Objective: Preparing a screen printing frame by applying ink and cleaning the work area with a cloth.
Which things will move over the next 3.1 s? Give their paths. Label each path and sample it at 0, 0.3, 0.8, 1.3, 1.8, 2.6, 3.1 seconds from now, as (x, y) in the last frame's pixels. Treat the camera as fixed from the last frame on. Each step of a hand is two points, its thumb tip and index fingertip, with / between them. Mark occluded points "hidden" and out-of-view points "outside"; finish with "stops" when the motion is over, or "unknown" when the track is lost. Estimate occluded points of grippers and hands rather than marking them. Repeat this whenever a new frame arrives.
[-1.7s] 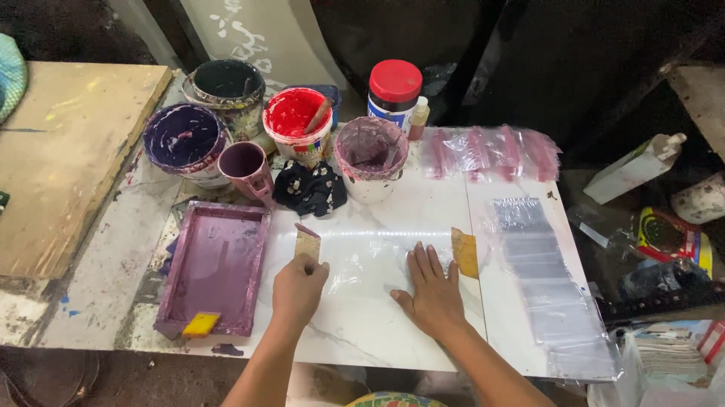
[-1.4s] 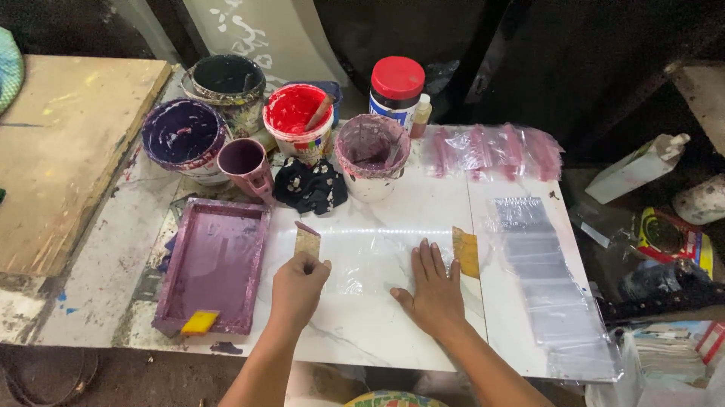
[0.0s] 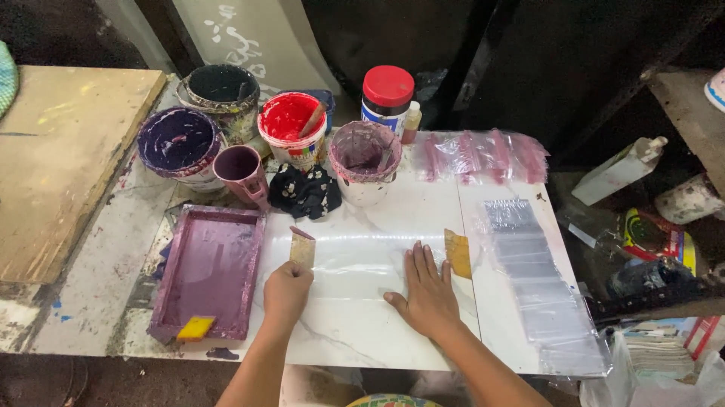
left hand: (301, 277)/(299, 285) (301, 277)/(305, 285) (346, 272)/(327, 254) (379, 286)/(358, 254) (395, 295)/(385, 260) (401, 300)/(390, 262) (401, 302)/(385, 268)
right hand: (385, 290)/(408, 251) (385, 290)/(409, 251) (386, 290)/(409, 251) (383, 290)/(409, 251) (409, 296)/(429, 258) (414, 295)/(435, 260) (416, 299)/(426, 265)

